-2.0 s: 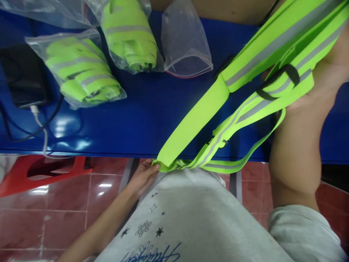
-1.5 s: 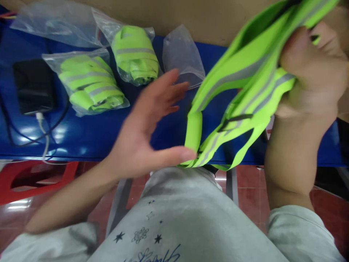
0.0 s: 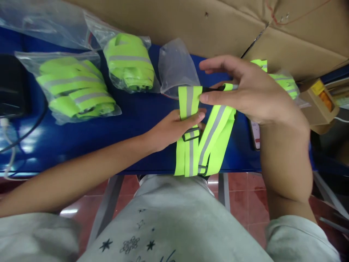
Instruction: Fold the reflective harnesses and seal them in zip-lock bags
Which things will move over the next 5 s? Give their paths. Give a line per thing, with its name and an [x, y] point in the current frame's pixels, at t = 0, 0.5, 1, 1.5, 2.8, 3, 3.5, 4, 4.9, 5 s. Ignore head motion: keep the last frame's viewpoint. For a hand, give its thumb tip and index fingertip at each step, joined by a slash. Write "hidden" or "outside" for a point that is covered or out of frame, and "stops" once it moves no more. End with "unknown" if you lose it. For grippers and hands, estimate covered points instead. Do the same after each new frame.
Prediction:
neon yellow reflective harness: [206, 127] [199, 129] [195, 138] [197, 127] [194, 127] [189, 130] [190, 134] [198, 131] [190, 121] [191, 123]
left hand: [208, 112]/[209, 116] [202, 125]/[206, 117] [209, 141]/[210, 137] [209, 138]/[215, 137] [197, 106]/[202, 109] [199, 114]/[201, 112] [205, 130]/[204, 119] [206, 123]/[218, 130] [200, 108]/[209, 117] [202, 112]/[210, 120]
right hand: [195, 97]/[194, 71] [204, 105]/[201, 111] [201, 122]/[200, 93] [210, 106]/[208, 95] [204, 104]/[199, 105] [199, 106]/[196, 100] [226, 92]/[197, 97] [206, 111]/[206, 96] [216, 116]/[213, 90] [211, 114]/[209, 94]

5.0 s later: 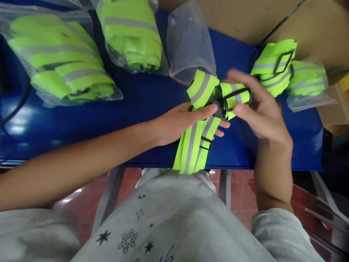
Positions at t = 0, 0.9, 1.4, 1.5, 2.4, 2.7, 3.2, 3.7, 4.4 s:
neon yellow reflective harness: [206, 115] [202, 117] [212, 116] [210, 117] [212, 116] [213, 110] [208, 109] [214, 122] [217, 117]
left hand: [223, 103]/[227, 113] [221, 105]/[222, 107] [218, 93]/[225, 111] [218, 93]/[229, 111] [230, 119]/[231, 122] [222, 110]/[233, 112] [208, 72]/[230, 90] [229, 134]/[228, 117] [223, 139]/[227, 134]
right hand: [234, 107]/[233, 81] [224, 118]/[222, 80] [225, 99]/[227, 78] [225, 101]/[228, 78] [248, 93]/[232, 79] [227, 98]/[227, 88] [222, 112]/[215, 86] [228, 106]/[215, 93] [235, 103]/[223, 93]

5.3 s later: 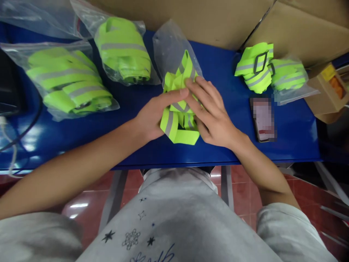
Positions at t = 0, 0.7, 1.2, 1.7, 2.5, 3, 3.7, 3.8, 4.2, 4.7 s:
neon yellow reflective harness: [181, 102] [195, 105] [182, 96] [193, 101] [213, 93] [210, 94] [220, 84] [227, 76] [242, 69] [216, 89]
clear zip-lock bag: [173, 51] [173, 51] [173, 51] [173, 51] [179, 52] [176, 18] [189, 73] [195, 68] [196, 80] [187, 83]
right hand: [196, 117]/[181, 97] [198, 108]/[198, 88] [193, 118]/[175, 110] [196, 127]/[200, 72] [212, 90]/[209, 82] [207, 92]/[208, 85] [221, 78]/[216, 80] [233, 70]/[223, 73] [248, 65]/[239, 63] [213, 91]/[222, 74]

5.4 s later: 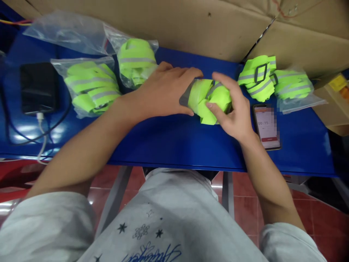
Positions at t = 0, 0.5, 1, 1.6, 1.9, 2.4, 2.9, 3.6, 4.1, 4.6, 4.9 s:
neon yellow reflective harness: [209, 100] [192, 111] [195, 117] [189, 116] [190, 118] [187, 115] [188, 112] [181, 114] [188, 115] [149, 117] [162, 128]
clear zip-lock bag: [188, 95] [167, 95] [172, 111] [174, 114] [177, 115] [174, 114] [176, 113] [169, 110] [164, 110] [147, 116] [172, 122]
left hand: [193, 112]/[201, 80] [185, 115]/[195, 93] [177, 128]/[195, 87] [178, 131]/[187, 102] [183, 128]/[188, 103] [181, 128]/[182, 98] [183, 126]/[195, 85] [186, 113]/[196, 80] [188, 120]/[203, 88] [193, 122]/[225, 96] [185, 130]/[194, 96]
right hand: [208, 106]/[210, 80] [198, 118]/[181, 110] [186, 129]/[183, 133] [190, 129]/[187, 112] [184, 128]/[184, 116] [190, 123]/[180, 114] [191, 122]/[188, 116] [184, 138]/[173, 119] [188, 117]/[190, 112] [181, 150]/[172, 132] [187, 132]/[171, 113]

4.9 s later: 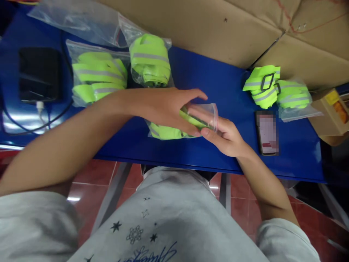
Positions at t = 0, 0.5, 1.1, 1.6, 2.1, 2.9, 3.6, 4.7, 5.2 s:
neon yellow reflective harness: [173, 127] [182, 121] [174, 132] [182, 132] [184, 122] [186, 127] [188, 139] [188, 139] [187, 142]
clear zip-lock bag: [185, 122] [190, 116] [184, 124] [188, 118] [191, 108] [189, 115] [192, 128] [191, 130] [190, 132]
left hand: [195, 131]/[204, 99] [207, 114]/[202, 108] [193, 126]/[195, 120] [196, 112]/[208, 111] [189, 93]/[201, 94] unknown
right hand: [199, 134]/[186, 114] [207, 131]/[197, 130] [208, 132]/[197, 121] [212, 125]/[212, 124] [225, 106]/[218, 106] [215, 116]/[218, 123] [206, 122]/[209, 123] [202, 122]/[209, 126] [205, 122]/[210, 128]

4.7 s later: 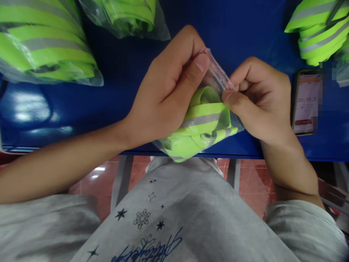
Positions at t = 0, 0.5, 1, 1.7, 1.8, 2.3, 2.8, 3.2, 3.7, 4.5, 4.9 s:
left hand: [209, 54]/[200, 81] [217, 75]/[213, 79] [214, 71]/[214, 72] [222, 85]/[221, 84] [222, 87]/[220, 83] [236, 79]/[218, 87] unknown
right hand: [219, 95]/[233, 101] [224, 95]/[234, 104] [222, 104]/[237, 107] [223, 104]/[236, 106] [222, 105]/[235, 106] [220, 111]/[235, 106] [216, 111]/[233, 107] [213, 111]/[234, 107] [216, 112]/[237, 110] [215, 104]/[219, 105] [231, 89]/[226, 94]

